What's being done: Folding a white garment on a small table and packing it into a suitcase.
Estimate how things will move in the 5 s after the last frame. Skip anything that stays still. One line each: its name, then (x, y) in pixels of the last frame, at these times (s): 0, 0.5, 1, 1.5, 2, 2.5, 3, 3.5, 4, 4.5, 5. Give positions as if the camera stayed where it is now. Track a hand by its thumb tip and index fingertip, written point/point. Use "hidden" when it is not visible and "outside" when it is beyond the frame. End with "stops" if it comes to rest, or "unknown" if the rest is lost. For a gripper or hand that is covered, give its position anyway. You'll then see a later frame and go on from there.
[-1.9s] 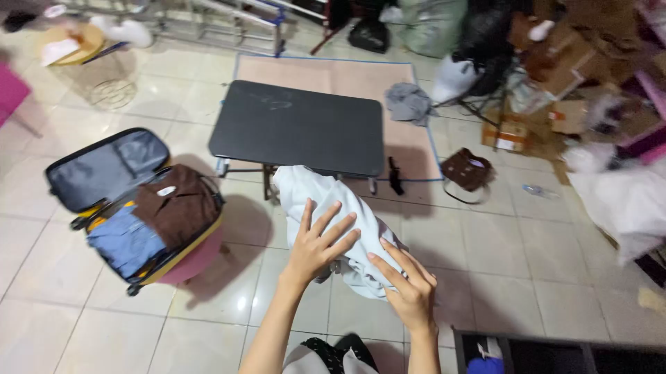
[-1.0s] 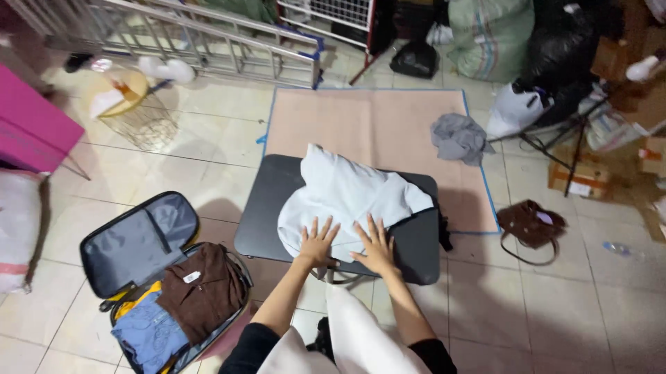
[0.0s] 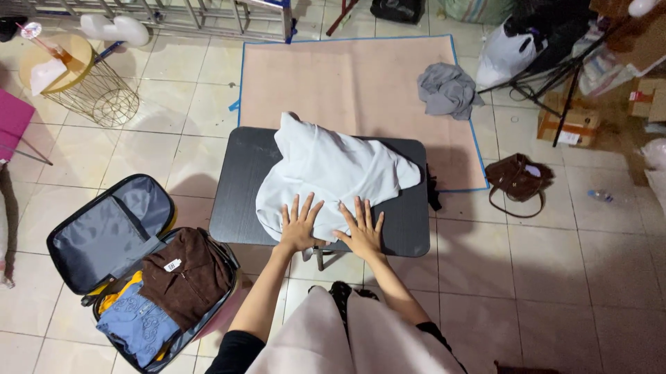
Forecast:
white drawstring pants: (331, 177) (331, 177) (331, 177) (331, 177) (330, 187) (332, 183) (331, 188) (326, 191) (318, 201) (315, 203) (342, 178)
left hand: (328, 248)/(321, 201) (334, 246)/(320, 204) (332, 242)/(320, 204) (331, 241)/(319, 204) (333, 244)/(321, 207) (334, 239)/(323, 203) (333, 246)/(323, 209) (314, 215)/(276, 196) (319, 201)/(301, 177) (313, 204)/(301, 179) (318, 202)/(306, 169)
right hand: (333, 233)/(341, 204) (333, 235)/(340, 207) (332, 237)/(340, 207) (335, 216)/(341, 195) (338, 194)/(338, 178) (349, 200)/(340, 185) (351, 201)/(345, 188) (334, 228)/(328, 221) (328, 183)/(335, 165) (332, 201)/(330, 186) (385, 148)/(377, 135)

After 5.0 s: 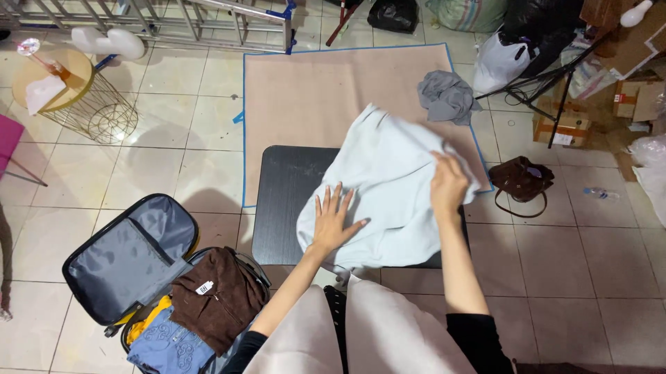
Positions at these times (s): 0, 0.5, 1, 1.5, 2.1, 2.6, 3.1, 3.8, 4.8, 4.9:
white drawstring pants: (385, 195) (386, 196) (383, 198) (379, 201) (347, 191) (345, 193) (338, 195) (338, 197) stops
left hand: (365, 223)/(350, 189) (362, 249)/(344, 209) (351, 234)/(347, 216) (328, 233)/(339, 214) (349, 227)/(340, 200) (350, 236)/(340, 206) (348, 235)/(340, 207) (348, 236)/(341, 208) (306, 257)/(310, 223) (305, 254)/(309, 220)
right hand: (437, 167)/(429, 155) (367, 227)/(375, 206) (369, 221)/(372, 205) (422, 206)/(412, 185) (377, 222)/(386, 193) (397, 220)/(392, 206) (374, 243)/(359, 233) (362, 218)/(368, 194) (392, 252)/(399, 221) (392, 249)/(400, 220)

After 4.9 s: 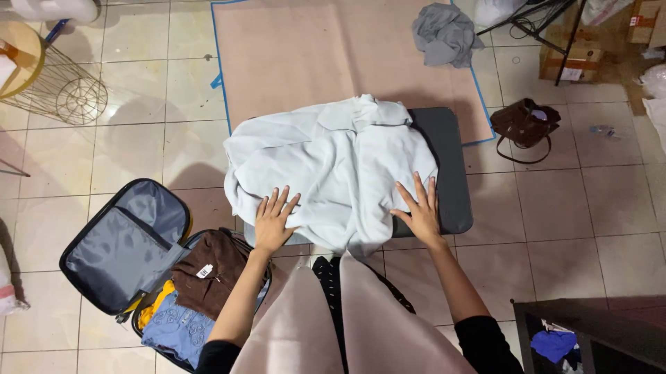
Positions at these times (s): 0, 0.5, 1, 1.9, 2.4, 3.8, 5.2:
white drawstring pants: (331, 171) (331, 169) (350, 222) (346, 184) stops
left hand: (299, 230)/(299, 195) (288, 208)/(295, 191) (273, 228)/(266, 214) (319, 197)/(308, 173) (320, 196)/(310, 172) (319, 196)/(309, 172) (293, 152)/(290, 148)
right hand: (389, 216)/(395, 185) (401, 204)/(394, 185) (474, 234)/(468, 216) (397, 196)/(405, 175) (419, 189)/(429, 170) (459, 200)/(480, 171) (453, 199)/(465, 175)

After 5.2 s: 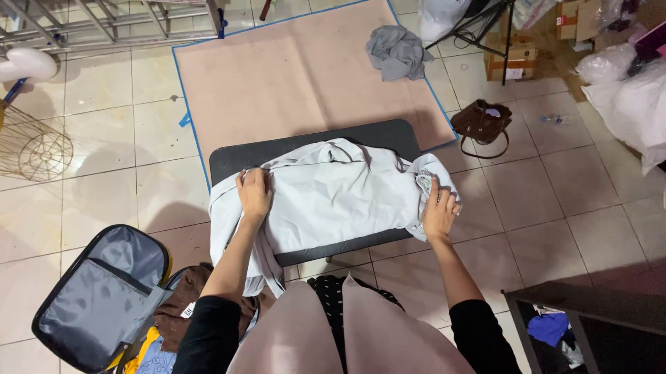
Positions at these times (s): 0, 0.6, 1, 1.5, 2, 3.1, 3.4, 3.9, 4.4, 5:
white drawstring pants: (328, 197) (342, 199) (321, 226) (327, 194) (325, 197) (324, 194) (327, 193) (325, 192) (324, 189) (318, 198)
left hand: (268, 176)/(265, 173) (225, 186)/(216, 181) (168, 181)/(160, 174) (309, 207)/(296, 185) (284, 206)/(275, 187) (271, 222)/(254, 204) (269, 222)/(253, 204) (265, 219)/(250, 202) (265, 218)/(250, 199) (421, 223)/(403, 175)
right hand: (428, 201)/(434, 177) (491, 186)/(500, 183) (488, 190)/(492, 181) (374, 200)/(381, 178) (378, 203)/(384, 185) (351, 231)/(350, 212) (355, 229)/(357, 210) (420, 194)/(449, 185) (414, 202)/(423, 181) (410, 175)/(415, 156)

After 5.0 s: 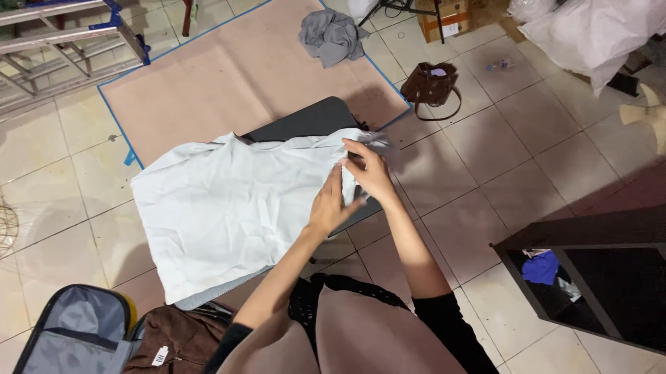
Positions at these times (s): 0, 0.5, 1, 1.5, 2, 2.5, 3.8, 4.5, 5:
white drawstring pants: (255, 208) (264, 204) (266, 198) (273, 194) (262, 207) (257, 210) (302, 195) (254, 211) (260, 208)
left hand: (366, 207)/(337, 164) (310, 148)/(302, 143) (316, 129)/(307, 125) (347, 107)/(338, 95) (365, 220)/(381, 194) (355, 240)/(364, 210) (272, 242)/(245, 216) (249, 234)/(233, 214) (281, 220)/(258, 207)
right hand: (344, 162)/(344, 141) (379, 155)/(397, 140) (395, 158)/(402, 163) (407, 173)/(412, 181) (389, 176)/(401, 165) (362, 180)/(382, 172) (450, 135)/(472, 123) (302, 188)/(300, 141) (300, 223)/(291, 197)

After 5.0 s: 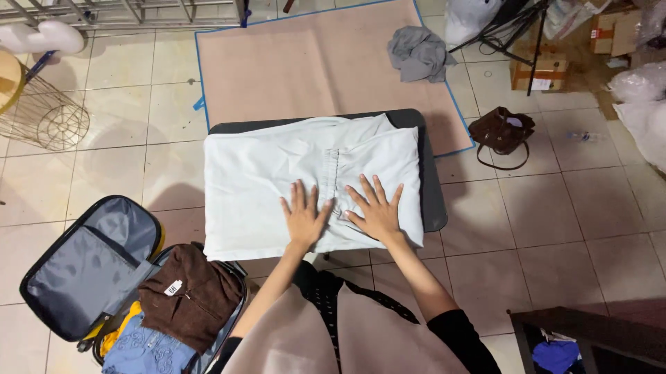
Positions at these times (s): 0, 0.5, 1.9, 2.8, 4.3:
white drawstring pants: (314, 187) (315, 186) (302, 187) (303, 191) (335, 197)
left hand: (330, 204)/(312, 186) (348, 185)/(333, 180) (315, 209)/(294, 181) (325, 208)/(303, 180) (357, 197)/(332, 182)
right hand: (346, 214)/(346, 187) (386, 204)/(396, 181) (361, 207)/(375, 182) (388, 215)/(373, 199) (351, 225)/(359, 191)

